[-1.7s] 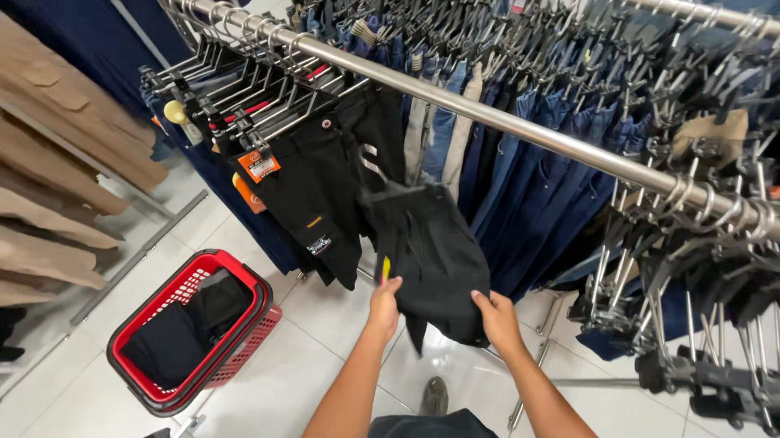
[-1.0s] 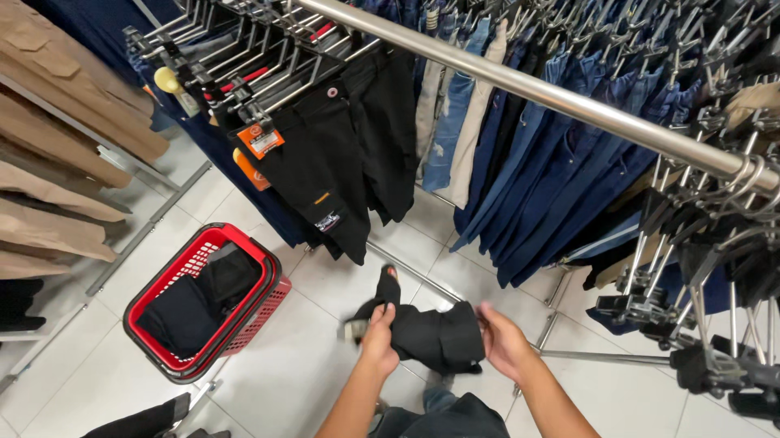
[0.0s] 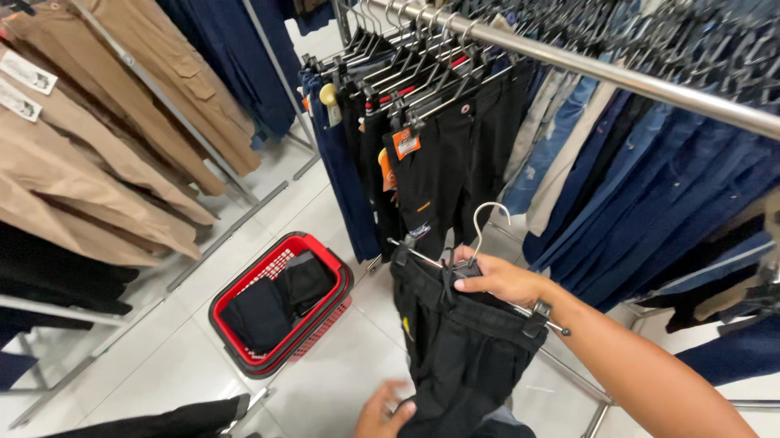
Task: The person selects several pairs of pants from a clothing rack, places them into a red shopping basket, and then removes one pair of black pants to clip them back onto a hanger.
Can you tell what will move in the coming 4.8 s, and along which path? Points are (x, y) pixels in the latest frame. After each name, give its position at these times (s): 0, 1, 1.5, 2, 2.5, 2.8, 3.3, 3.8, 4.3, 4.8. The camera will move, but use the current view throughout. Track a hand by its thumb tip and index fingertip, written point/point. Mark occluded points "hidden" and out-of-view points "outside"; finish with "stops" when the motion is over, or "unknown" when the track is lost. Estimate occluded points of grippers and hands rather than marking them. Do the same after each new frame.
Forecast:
black cargo pants on a clip hanger: (463, 350) (493, 183) (486, 200) (503, 211) (501, 197) (499, 202) (518, 209) (528, 201) (519, 204) (519, 204)
left hand: (412, 407)/(405, 395) (485, 138)/(448, 150) (483, 137)/(465, 120) (483, 228)/(499, 233) (471, 219)/(478, 225) (488, 229)/(479, 227) (502, 233)/(504, 250) (501, 231)/(502, 240) (505, 228)/(507, 234) (494, 242)/(497, 255)
right hand: (458, 292)/(453, 278) (543, 220)/(527, 216) (521, 252)/(517, 245) (555, 245)/(545, 251) (569, 220)/(560, 235) (541, 257)/(541, 244) (574, 241)/(562, 243) (593, 239)/(581, 250) (569, 279)/(565, 273) (585, 259)/(574, 269)

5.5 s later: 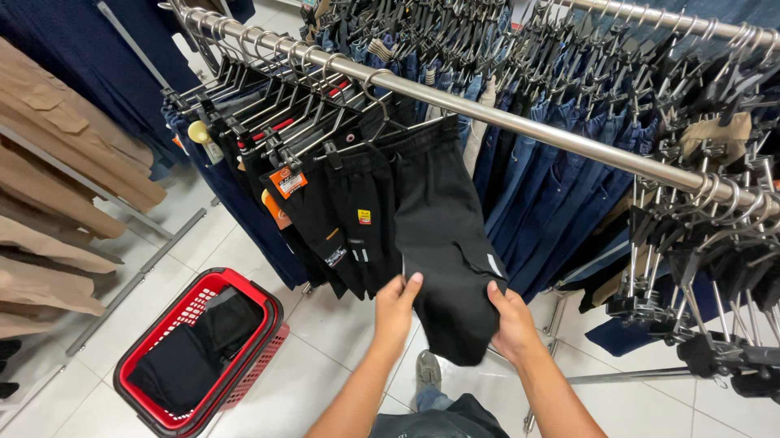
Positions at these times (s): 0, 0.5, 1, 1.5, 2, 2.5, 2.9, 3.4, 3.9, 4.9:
black cargo pants on a clip hanger: (424, 225) (421, 229) (420, 231) (421, 235) (418, 236) (415, 240) (416, 238) (419, 239) (411, 239) (410, 233)
left hand: (416, 285)/(415, 298) (399, 287)/(408, 295) (411, 303)/(413, 309) (393, 313)/(404, 318) (416, 326)/(420, 333) (398, 321)/(386, 349) (401, 315)/(386, 342) (411, 349)/(414, 363) (391, 334)/(406, 338) (413, 368)/(420, 383)
right hand: (486, 287)/(475, 298) (487, 284)/(482, 310) (486, 325)/(474, 322) (485, 314)/(474, 330) (486, 354)/(468, 357) (483, 331)/(487, 360) (488, 331)/(486, 354) (480, 349)/(466, 346) (471, 360)/(459, 353) (463, 363)/(458, 383)

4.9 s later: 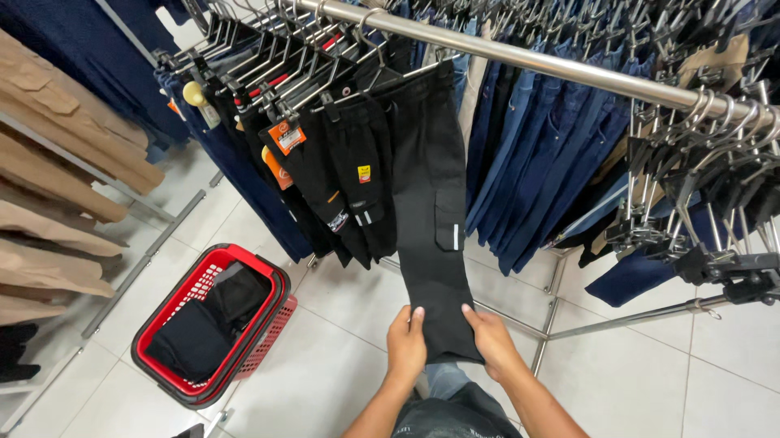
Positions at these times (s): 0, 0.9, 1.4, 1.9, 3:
black cargo pants on a clip hanger: (412, 189) (414, 183) (391, 162) stops
left hand: (420, 314)/(428, 328) (406, 384)/(413, 378) unknown
right hand: (468, 308)/(464, 326) (485, 326)/(499, 316) (471, 355)/(475, 357) (414, 289)/(417, 292) (302, 387)/(312, 388)

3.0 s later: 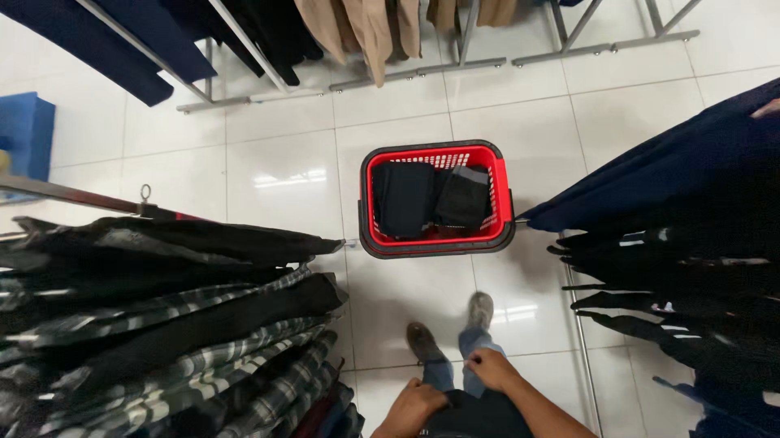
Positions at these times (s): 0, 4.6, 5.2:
black pants with grey waistband: (462, 198) (449, 207) (451, 248)
left hand: (450, 414)/(452, 420) (438, 267)/(426, 258) (446, 284)/(431, 247)
right hand: (464, 366)/(467, 373) (455, 220)/(466, 209) (440, 314)/(482, 246)

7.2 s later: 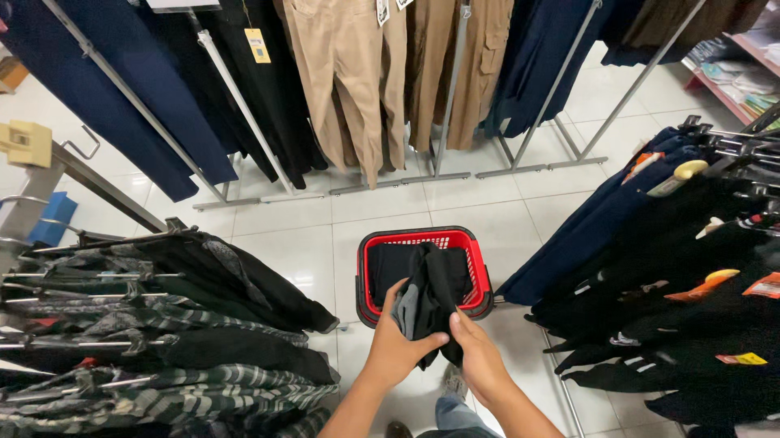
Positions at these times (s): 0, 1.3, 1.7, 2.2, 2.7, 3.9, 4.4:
black pants with grey waistband: (428, 302) (414, 319) (428, 323) (436, 314) (401, 344) (427, 328) (427, 301)
left hand: (451, 345)/(414, 287) (400, 311)/(413, 301) (433, 351)/(427, 317) (356, 337)/(361, 295) (334, 320)/(336, 281) (378, 311)/(368, 300) (367, 269)/(364, 265)
right hand: (453, 323)/(448, 311) (410, 380)/(437, 290) (446, 348)/(436, 296) (516, 300)/(513, 286) (493, 340)/(511, 346) (473, 299)/(469, 282) (506, 283)/(516, 275)

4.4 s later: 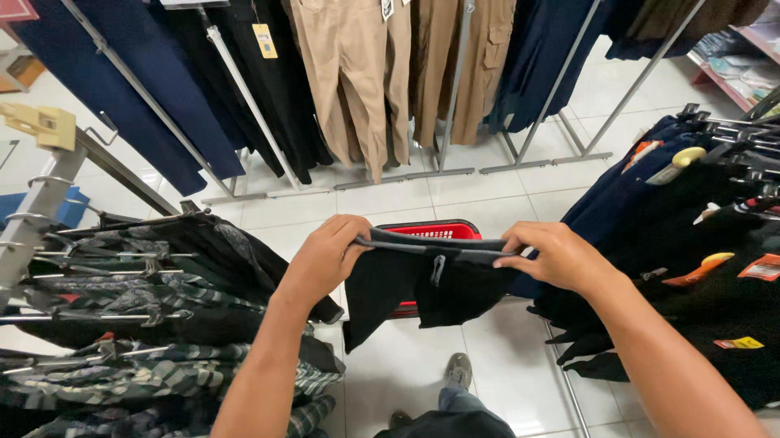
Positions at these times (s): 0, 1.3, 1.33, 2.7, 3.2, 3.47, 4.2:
black pants with grey waistband: (427, 282) (447, 298) (447, 296) (441, 292) (437, 318) (431, 314) (424, 275)
left hand: (369, 251)/(366, 247) (399, 274)/(413, 221) (401, 265)/(412, 231) (386, 275)/(374, 263) (397, 322)/(394, 310) (391, 306)/(392, 300) (392, 251)/(390, 247)
right hand: (503, 266)/(513, 258) (522, 261)/(513, 246) (519, 254)/(509, 237) (510, 266)/(495, 262) (491, 301)/(477, 298) (474, 290)/(468, 284) (447, 242)/(448, 240)

